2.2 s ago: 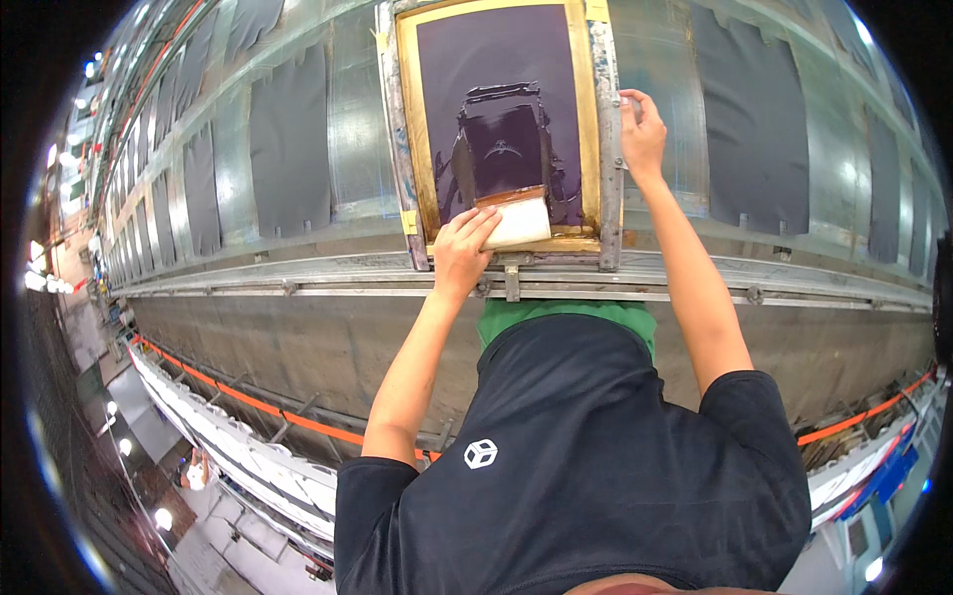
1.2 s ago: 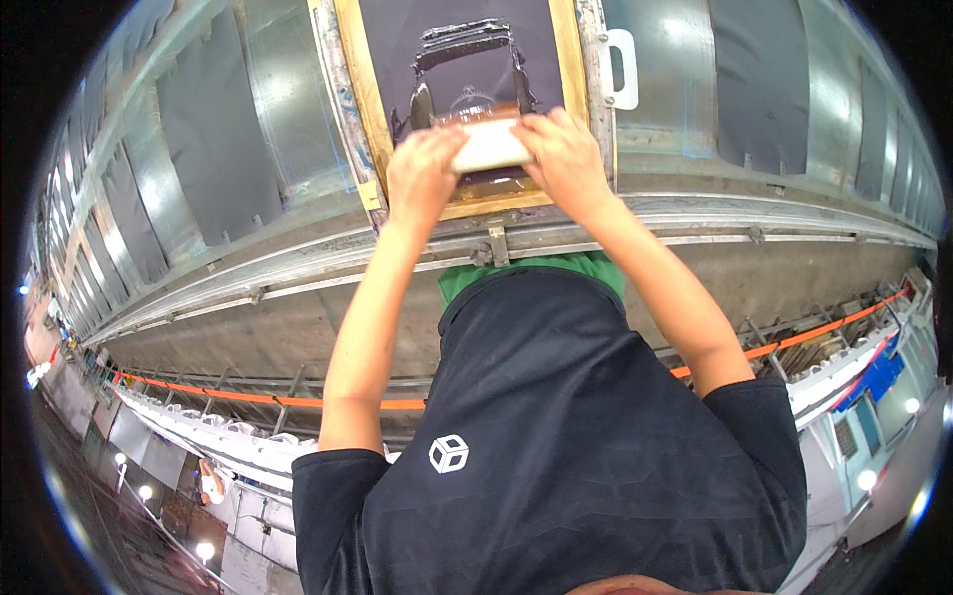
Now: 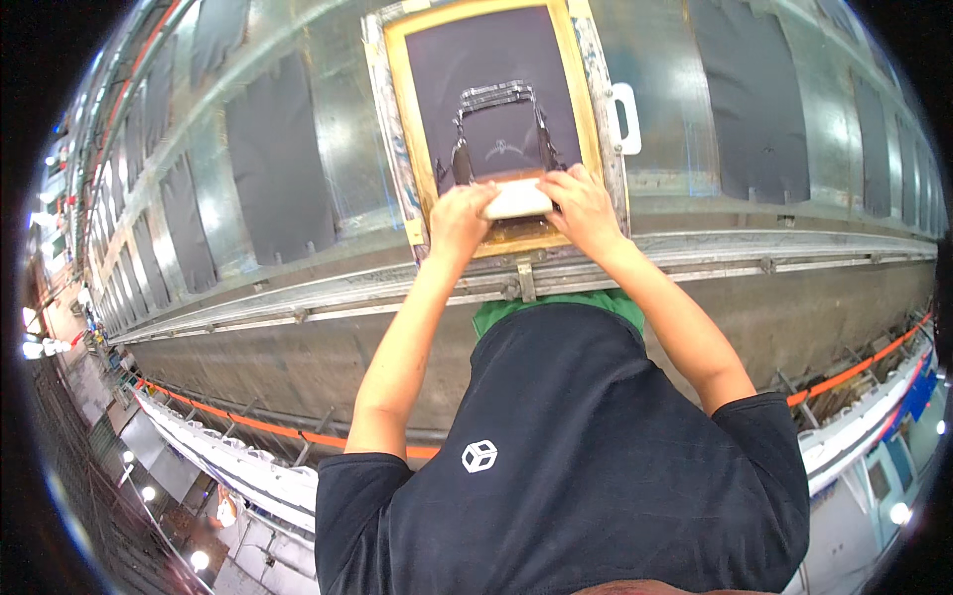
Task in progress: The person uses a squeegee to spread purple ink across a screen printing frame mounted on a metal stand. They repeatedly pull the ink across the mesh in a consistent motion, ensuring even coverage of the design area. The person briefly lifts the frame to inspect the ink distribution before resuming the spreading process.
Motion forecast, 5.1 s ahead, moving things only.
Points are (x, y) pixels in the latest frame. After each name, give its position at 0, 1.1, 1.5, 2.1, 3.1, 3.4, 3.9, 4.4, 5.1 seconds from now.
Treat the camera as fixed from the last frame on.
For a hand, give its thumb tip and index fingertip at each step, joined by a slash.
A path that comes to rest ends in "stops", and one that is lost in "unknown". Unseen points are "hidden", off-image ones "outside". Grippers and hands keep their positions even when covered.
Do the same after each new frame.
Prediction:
pale wooden squeegee: (517, 196) (349, 250) (327, 273) (303, 203) (290, 177) (319, 234) (300, 185) (263, 269) (229, 291)
screen printing frame with yellow border: (496, 113) (295, 181) (278, 196) (263, 195) (263, 195) (263, 195) (296, 173) (225, 217) (215, 230)
left hand: (484, 208)/(495, 188) (337, 275)/(334, 250) (314, 295)/(314, 276) (290, 214)/(293, 199) (280, 186)/(282, 172) (301, 244)/(308, 233) (289, 204)/(286, 185) (263, 290)/(253, 271) (225, 301)/(221, 291)
right hand: (550, 215)/(541, 186) (404, 109)/(409, 102) (370, 131)/(376, 121) (326, 205)/(313, 189) (312, 172)/(302, 159) (345, 244)/(328, 225) (379, 120)/(385, 110) (270, 162)/(273, 153) (239, 202)/(245, 193)

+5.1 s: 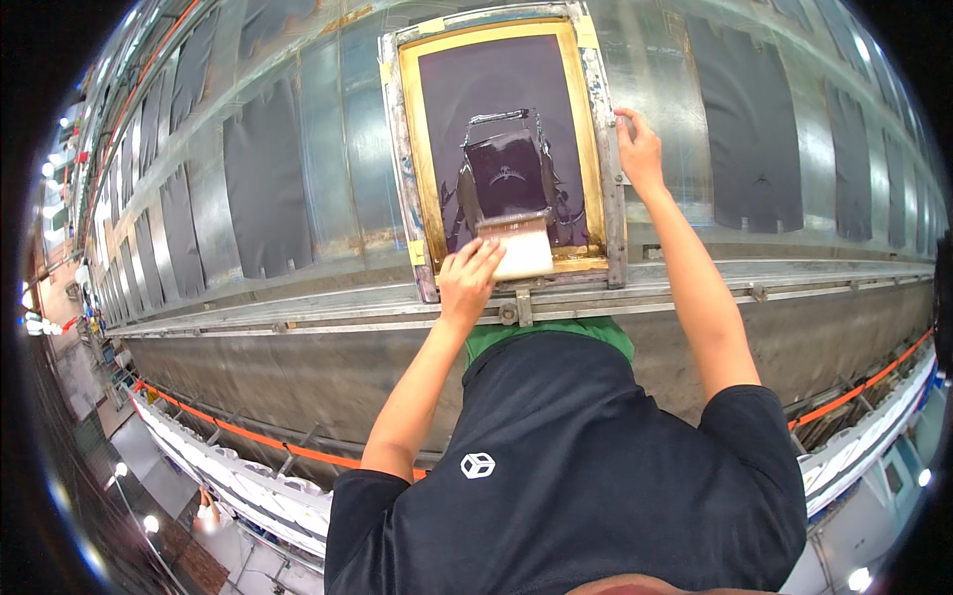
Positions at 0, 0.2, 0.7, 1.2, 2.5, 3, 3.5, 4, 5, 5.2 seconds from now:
pale wooden squeegee: (515, 248) (506, 166) (514, 206) (516, 219) (499, 235) (317, 266) (299, 292) (282, 200) (281, 214) (296, 232)
screen printing frame with yellow border: (502, 143) (500, 142) (500, 142) (500, 142) (479, 141) (284, 199) (272, 209) (254, 216) stops
left hand: (485, 267)/(501, 245) (477, 182)/(488, 158) (480, 217)/(499, 198) (483, 229)/(500, 211) (468, 262)/(484, 235) (304, 290)/(304, 266) (283, 305)/(285, 289) (269, 215)/(272, 198) (269, 223)/(272, 206) (281, 240)/(287, 225)
right hand: (617, 121)/(617, 115) (560, 135)/(567, 101) (551, 215)/(540, 191) (551, 234)/(540, 210) (610, 88)/(608, 82) (374, 147)/(377, 141) (347, 163)/(351, 155) (300, 208)/(295, 189) (298, 214)/(289, 200) (315, 241)/(304, 223)

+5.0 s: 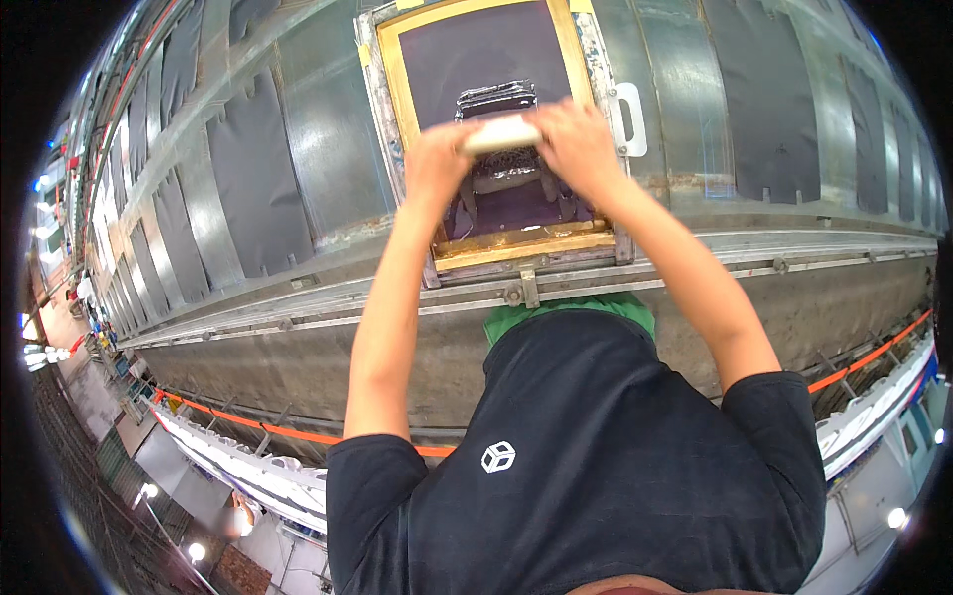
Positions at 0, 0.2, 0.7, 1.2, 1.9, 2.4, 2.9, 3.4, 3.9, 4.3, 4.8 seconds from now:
pale wooden squeegee: (500, 134) (511, 163) (488, 122) (431, 230) (256, 265) (251, 269) (251, 243) (267, 188) (287, 251) (270, 274) (292, 244)
screen printing frame with yellow border: (493, 119) (493, 119) (495, 114) (388, 150) (261, 196) (263, 196) (271, 196) (274, 189) (277, 183) (277, 193) (261, 210)
left hand: (466, 146)/(479, 123) (475, 174)/(491, 154) (463, 145)/(467, 119) (414, 259)/(412, 231) (262, 277)/(262, 277) (257, 278)/(257, 277) (256, 249)/(254, 248) (265, 203)/(262, 188) (270, 260)/(278, 246) (268, 289)/(260, 275) (283, 258)/(282, 244)
right hand: (539, 137)/(526, 115) (547, 177)/(536, 151) (604, 85)/(607, 72) (529, 71)/(530, 64) (338, 141)/(346, 131) (317, 145)/(328, 132) (326, 154)/(335, 139) (332, 147)/(333, 139) (335, 125)/(335, 120) (342, 128)/(342, 122) (303, 179)/(310, 147)

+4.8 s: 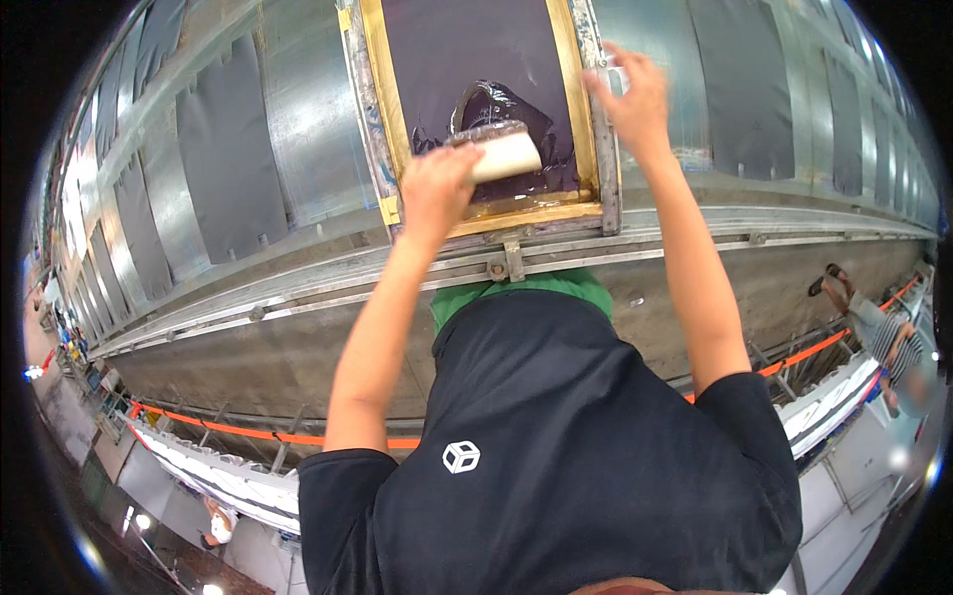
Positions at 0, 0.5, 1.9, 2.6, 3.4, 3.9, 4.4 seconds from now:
pale wooden squeegee: (497, 155) (501, 170) (470, 92) (358, 212) (272, 219) (269, 216) (268, 210)
screen printing frame with yellow border: (479, 89) (479, 89) (477, 84) (326, 124) (254, 161) stops
left hand: (466, 173)/(481, 150) (467, 185)/(487, 166) (445, 114)/(451, 89) (344, 240)/(340, 210) (258, 236)/(260, 218) (255, 230)/(258, 212) (253, 224)/(257, 207)
right hand: (584, 75)/(602, 46) (542, 190)/(527, 160) (602, 68)/(611, 57) (451, 51)/(449, 48) (306, 123)/(316, 96) (295, 227)/(278, 207) (295, 219)/(277, 201)

